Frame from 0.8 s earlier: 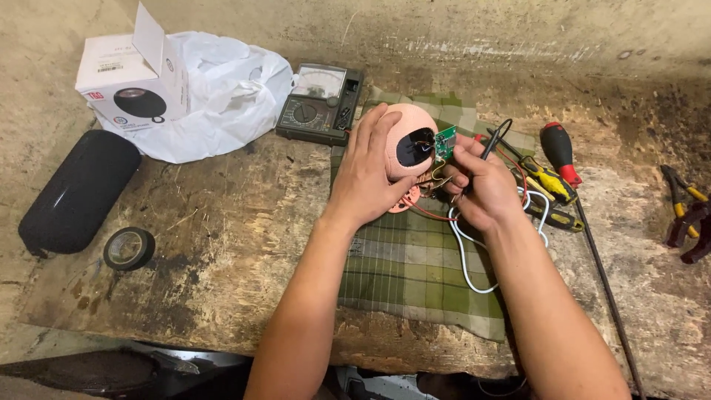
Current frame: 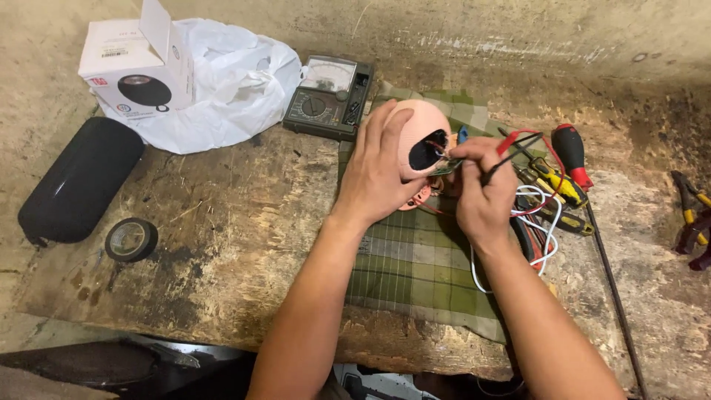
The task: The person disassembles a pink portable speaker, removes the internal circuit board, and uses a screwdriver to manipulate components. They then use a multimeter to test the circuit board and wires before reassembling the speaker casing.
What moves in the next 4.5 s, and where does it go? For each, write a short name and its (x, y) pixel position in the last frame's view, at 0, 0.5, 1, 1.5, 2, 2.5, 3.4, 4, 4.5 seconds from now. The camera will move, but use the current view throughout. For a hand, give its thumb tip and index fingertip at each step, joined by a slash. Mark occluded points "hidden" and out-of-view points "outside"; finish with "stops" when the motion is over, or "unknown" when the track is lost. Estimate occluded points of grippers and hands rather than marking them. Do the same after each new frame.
pink round speaker: (418, 138) (415, 119) (422, 126) (417, 128) (418, 129) (417, 131) (413, 132) (430, 127) (431, 121)
green circuit board: (447, 167) (457, 156) (472, 158) (471, 159) (472, 159) (471, 157) (464, 155) (472, 143) (457, 146)
red and black multimeter probes: (495, 159) (516, 157) (532, 160) (531, 174) (532, 174) (530, 166) (518, 164) (499, 152) (497, 153)
left hand: (423, 179)/(410, 110) (430, 160)/(427, 123) (441, 162)/(432, 125) (435, 160)/(436, 152) (437, 160)/(438, 153) (440, 162)/(440, 150) (440, 177)/(431, 145) (453, 153)/(439, 122) (448, 158)/(436, 114)
right hand: (474, 157)/(456, 153) (474, 165)/(474, 143) (490, 165)/(496, 134) (493, 165)/(496, 133) (500, 162)/(502, 130) (493, 163)/(495, 130) (480, 165)/(482, 139) (469, 153)/(477, 125) (463, 152)/(470, 131)

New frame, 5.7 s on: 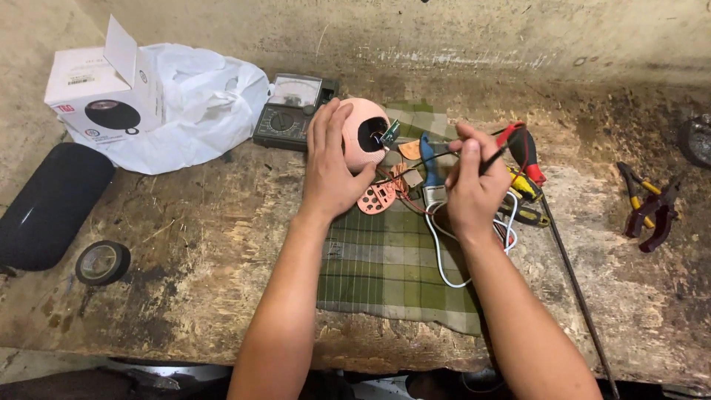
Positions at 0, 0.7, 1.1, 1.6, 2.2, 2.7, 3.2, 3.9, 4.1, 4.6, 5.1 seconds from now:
green circuit board: (390, 133) (391, 134) (391, 134) (391, 134) (391, 134) (391, 134) (384, 130) (380, 115) (385, 119) stops
red and black multimeter probes: (494, 151) (442, 151) (430, 153) (434, 157) (435, 159) (454, 152) (453, 188) (326, 288) (331, 283) (371, 243) (408, 198)
left hand: (371, 168)/(350, 108) (369, 168)/(349, 107) (369, 166)/(350, 107) (370, 166)/(350, 106) (369, 166)/(349, 106) (370, 165)/(350, 105) (373, 166)/(340, 103) (380, 156)/(337, 108) (384, 158)/(340, 111) (378, 153)/(337, 109) (341, 127)/(338, 122)
right hand: (473, 143)/(460, 127) (432, 164)/(427, 142) (416, 183)/(418, 164) (414, 176)/(411, 164) (414, 178)/(420, 177) (425, 161)/(426, 166) (411, 191)/(400, 182) (320, 307)/(322, 289) (311, 308)/(328, 285) (353, 265)/(337, 232) (397, 202)/(368, 199)

